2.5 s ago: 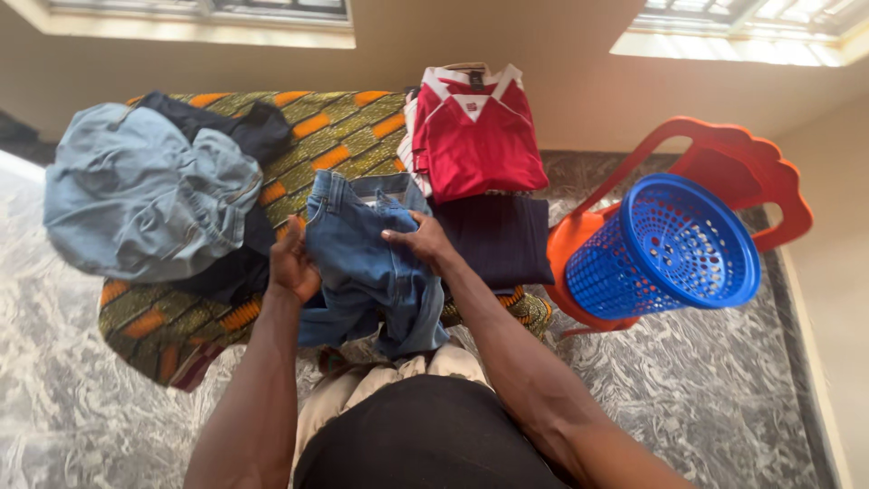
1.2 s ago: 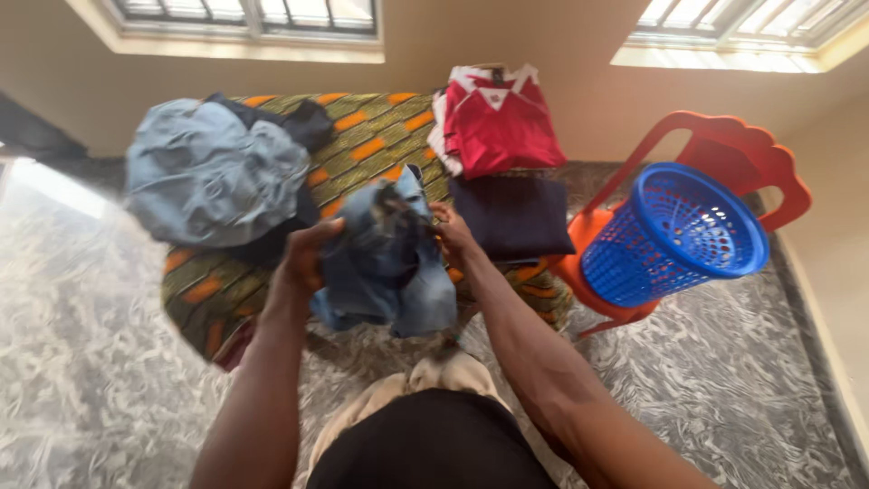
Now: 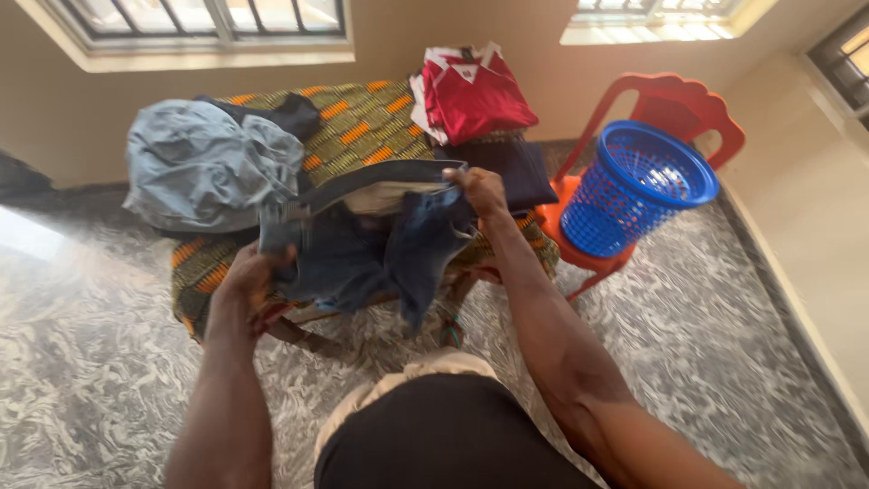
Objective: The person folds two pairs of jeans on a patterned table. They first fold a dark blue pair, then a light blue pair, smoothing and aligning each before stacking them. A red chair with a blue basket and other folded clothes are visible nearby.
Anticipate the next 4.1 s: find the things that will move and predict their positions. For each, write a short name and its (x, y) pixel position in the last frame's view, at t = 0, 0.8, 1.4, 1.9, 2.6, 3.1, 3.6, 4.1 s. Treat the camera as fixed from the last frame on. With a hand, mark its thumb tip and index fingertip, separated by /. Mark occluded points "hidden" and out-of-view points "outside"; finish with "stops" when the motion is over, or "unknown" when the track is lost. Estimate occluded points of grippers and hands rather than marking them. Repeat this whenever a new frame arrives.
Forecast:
medium blue faded denim jeans: (369, 247) (378, 210) (369, 176) (351, 177) (345, 186) (347, 179) (356, 185) (347, 159)
left hand: (296, 252)/(294, 240) (294, 171)/(298, 160) (294, 76)/(268, 87) (315, 209)/(285, 210) (286, 206)/(283, 221) (288, 152)/(282, 152) (302, 132)/(282, 131) (279, 96)/(280, 95)
right hand: (448, 173)/(462, 186) (474, 144)/(473, 133) (434, 75)/(438, 79) (411, 190)/(430, 169) (348, 194)/(358, 187) (383, 147)/(393, 141) (386, 134)/(398, 131) (399, 99)/(404, 96)

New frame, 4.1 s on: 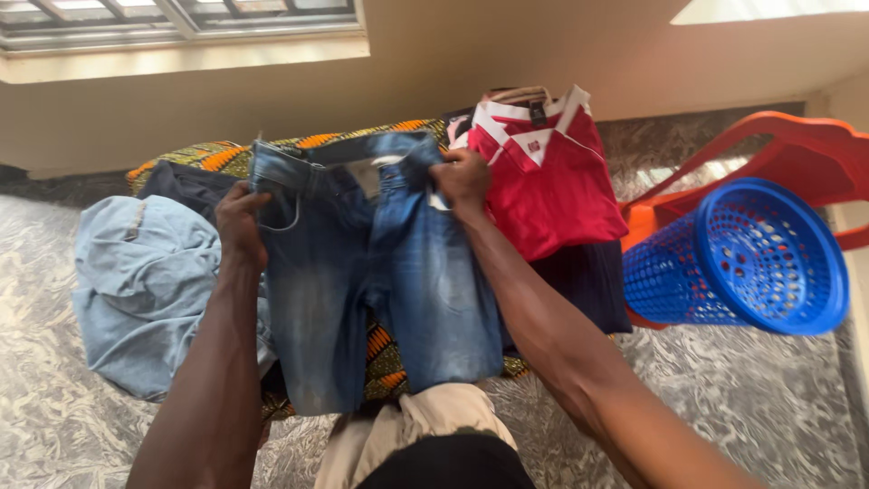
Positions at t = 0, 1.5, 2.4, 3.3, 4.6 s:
medium blue faded denim jeans: (369, 274) (374, 275) (383, 293) (417, 292) (427, 290)
left hand: (268, 192)/(268, 184) (336, 193)/(336, 174) (331, 324)/(295, 313) (447, 398)/(433, 402) (393, 348)/(407, 353)
right hand: (440, 167)/(447, 157) (395, 165)/(401, 146) (314, 254)/(323, 234) (419, 249)/(446, 222) (467, 290)/(465, 295)

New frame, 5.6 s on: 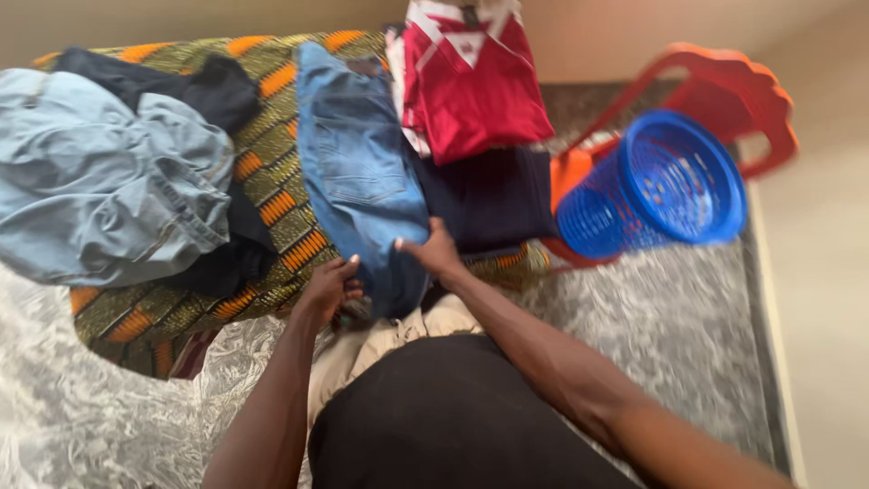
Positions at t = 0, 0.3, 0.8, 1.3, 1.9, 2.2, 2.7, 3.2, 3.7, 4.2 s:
medium blue faded denim jeans: (369, 187) (358, 187) (364, 193) (367, 209) (369, 203) (367, 193) (367, 181) (362, 184) (359, 181) (367, 187)
left hand: (353, 254)/(358, 258) (361, 251)/(364, 254) (353, 266)/(352, 261) (340, 265)/(325, 265) (308, 240)/(320, 234) (305, 202)/(331, 197) (305, 191)/(318, 183) (286, 202)/(280, 199) (322, 139)/(302, 132) (321, 113)/(306, 128)
right hand: (406, 239)/(429, 215) (407, 248)/(421, 236) (404, 260)/(415, 261) (428, 247)/(423, 249) (427, 219)/(404, 236) (420, 201)/(411, 208) (409, 175)/(411, 196) (393, 167)/(399, 175) (369, 103)/(375, 115) (387, 106)/(400, 114)

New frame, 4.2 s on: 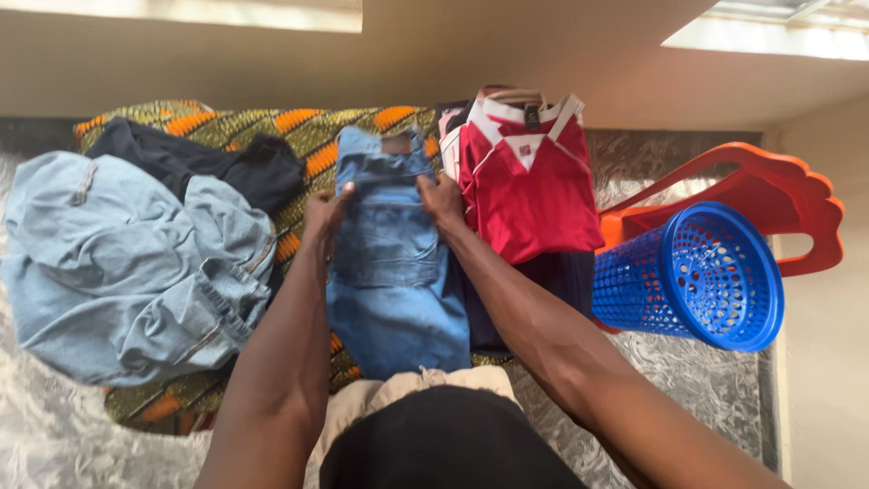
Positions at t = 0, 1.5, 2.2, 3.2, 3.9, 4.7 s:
medium blue faded denim jeans: (394, 265) (378, 233) (367, 247) (368, 266) (362, 291) (368, 280)
left hand: (352, 187)/(334, 196) (337, 226)/(302, 217) (342, 305)/(341, 308) (325, 337)/(338, 348) (348, 396)/(347, 393) (348, 403)/(337, 403)
right hand: (422, 185)/(433, 188) (401, 219)/(424, 190) (420, 290)/(437, 283) (424, 332)/(420, 319) (407, 389)/(412, 362) (418, 378)/(426, 377)

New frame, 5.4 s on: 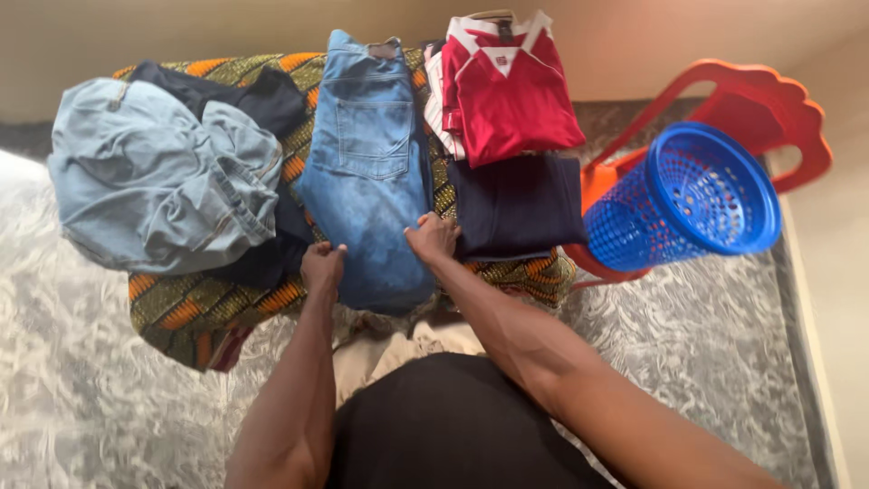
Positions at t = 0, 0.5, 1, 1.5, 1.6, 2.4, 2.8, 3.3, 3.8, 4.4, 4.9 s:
medium blue faded denim jeans: (367, 187) (374, 179) (382, 174) (384, 176) (381, 174) (379, 178) (365, 173) (383, 183) (378, 154) (373, 163) (375, 169)
left hand: (345, 244)/(331, 242) (339, 221)/(341, 220) (322, 178)/(338, 181) (331, 185)/(330, 183) (328, 189)/(321, 189) (345, 117)/(308, 109) (327, 97)/(312, 96) (342, 102)/(325, 99) (345, 124)/(319, 108) (324, 173)/(301, 152) (312, 177)/(292, 160)
right hand: (407, 230)/(424, 219) (405, 202)/(398, 211) (431, 180)/(439, 170) (422, 149)/(420, 162) (418, 145)/(423, 155) (395, 108)/(418, 111) (387, 85)/(408, 57) (371, 106)/(384, 68) (373, 150)/(384, 113) (400, 202)/(404, 164) (410, 209)/(426, 169)

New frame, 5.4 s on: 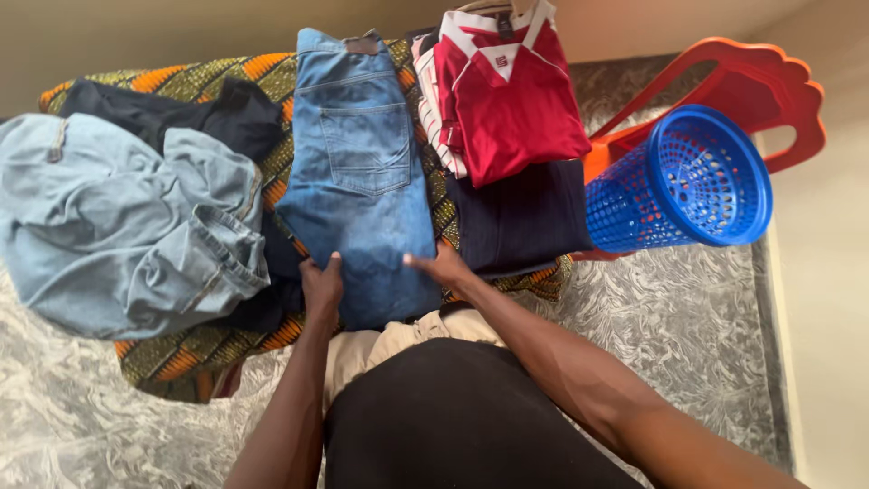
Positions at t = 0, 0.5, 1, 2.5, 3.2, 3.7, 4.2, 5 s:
medium blue faded denim jeans: (358, 197) (364, 216) (366, 217) (359, 201) (372, 198) (370, 247) (376, 239) (375, 228)
left hand: (339, 253)/(317, 257) (357, 303)/(346, 298) (368, 326)/(354, 318) (314, 122)/(279, 113) (306, 164)/(307, 144) (332, 220)/(341, 216) (345, 213)/(333, 209) (318, 190)/(313, 192)
right hand: (407, 259)/(420, 245) (414, 298)/(417, 281) (432, 315)/(429, 289) (357, 91)/(392, 65) (406, 152)/(417, 117) (429, 239)/(420, 214) (413, 185)/(422, 198) (399, 180)/(394, 177)

